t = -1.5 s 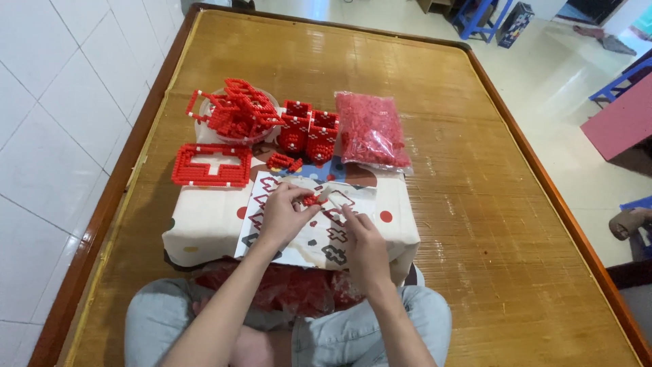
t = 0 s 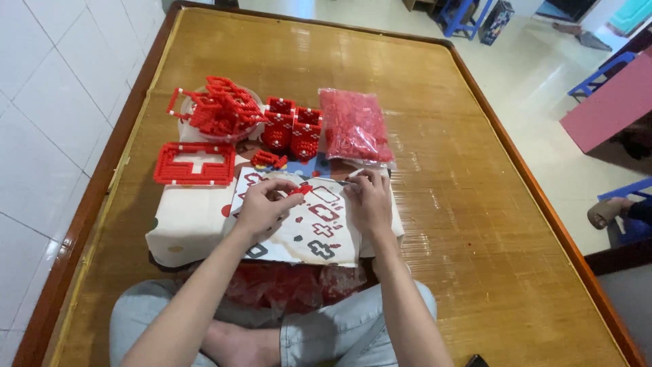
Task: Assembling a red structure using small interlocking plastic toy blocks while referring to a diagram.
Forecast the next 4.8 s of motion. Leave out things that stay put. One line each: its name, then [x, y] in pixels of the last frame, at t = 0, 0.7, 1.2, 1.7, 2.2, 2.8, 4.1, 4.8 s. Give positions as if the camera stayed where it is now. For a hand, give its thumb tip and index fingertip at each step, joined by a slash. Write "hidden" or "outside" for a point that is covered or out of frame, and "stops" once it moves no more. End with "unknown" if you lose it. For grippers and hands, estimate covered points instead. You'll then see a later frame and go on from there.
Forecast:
small red block assembly: [301, 190] [280, 191] stops
left hand: [307, 200]/[300, 190] [281, 198]/[281, 187] [281, 196]/[278, 180] [281, 200]/[271, 188] [282, 201]/[270, 189] [281, 201]/[273, 186] [277, 200]/[270, 188] [277, 198]/[272, 190]

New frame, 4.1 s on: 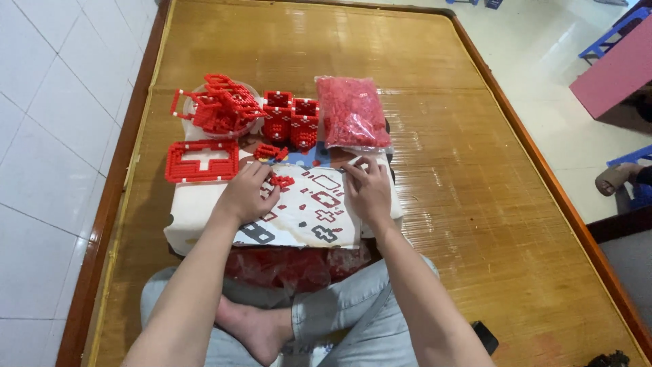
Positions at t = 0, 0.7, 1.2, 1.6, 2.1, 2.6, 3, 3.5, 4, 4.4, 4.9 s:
right hand: [347, 175]/[342, 167] [346, 177]/[343, 168] [346, 178]/[343, 169] [346, 176]/[343, 168] [345, 176]/[345, 170] [343, 176]/[346, 169] [344, 174]/[345, 168] [348, 173]/[344, 170] [350, 170]/[346, 167] [343, 172]/[344, 163] [283, 185]/[278, 169]

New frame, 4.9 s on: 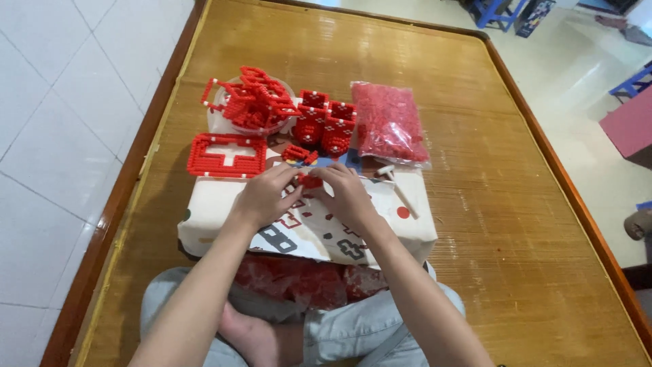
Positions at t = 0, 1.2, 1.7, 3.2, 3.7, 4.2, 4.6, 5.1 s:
small red block assembly: [310, 180] [328, 166] [328, 166] hidden hidden hidden hidden hidden
paper instruction sheet: [318, 217] [318, 217] [318, 218] [280, 241] [281, 240] [296, 233] [304, 230] [304, 210]
left hand: [306, 188]/[303, 174] [304, 187]/[298, 176] [300, 195]/[299, 188] [197, 274]/[194, 251] [197, 274]/[193, 249] [217, 266]/[220, 247] [229, 257]/[237, 243] [230, 237]/[235, 225]
right hand: [311, 192]/[308, 174] [360, 178]/[356, 169] [382, 246]/[387, 243] [410, 297]/[402, 275] [410, 296]/[400, 279] [414, 286]/[405, 269] [415, 281]/[408, 264] [412, 254]/[400, 244]

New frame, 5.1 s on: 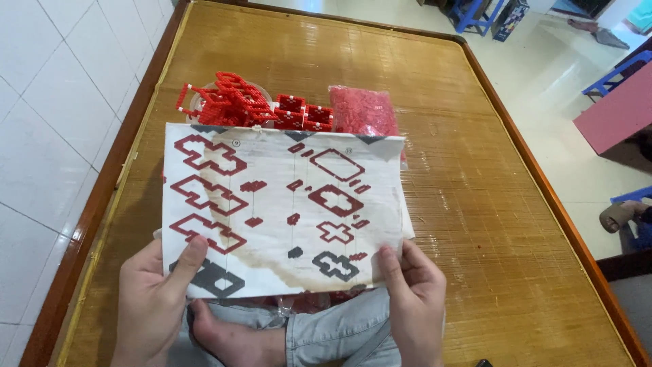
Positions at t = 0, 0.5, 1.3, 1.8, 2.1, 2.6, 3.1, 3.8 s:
paper instruction sheet: [282, 211] [290, 179] [289, 172] [288, 176] [287, 178] [286, 180] stops
left hand: [203, 240]/[209, 228] [218, 202]/[223, 189] [205, 201]/[212, 184] [198, 208]/[204, 187] [193, 211]/[202, 194] [188, 213]/[195, 191] [186, 218]/[192, 195] [184, 217]/[194, 203]
right hand: [383, 249]/[373, 241] [386, 219]/[379, 227] [390, 222]/[381, 214] [396, 231]/[387, 217] [399, 237]/[392, 221] [404, 242]/[395, 229] [406, 243]/[398, 231] [408, 246]/[400, 232]

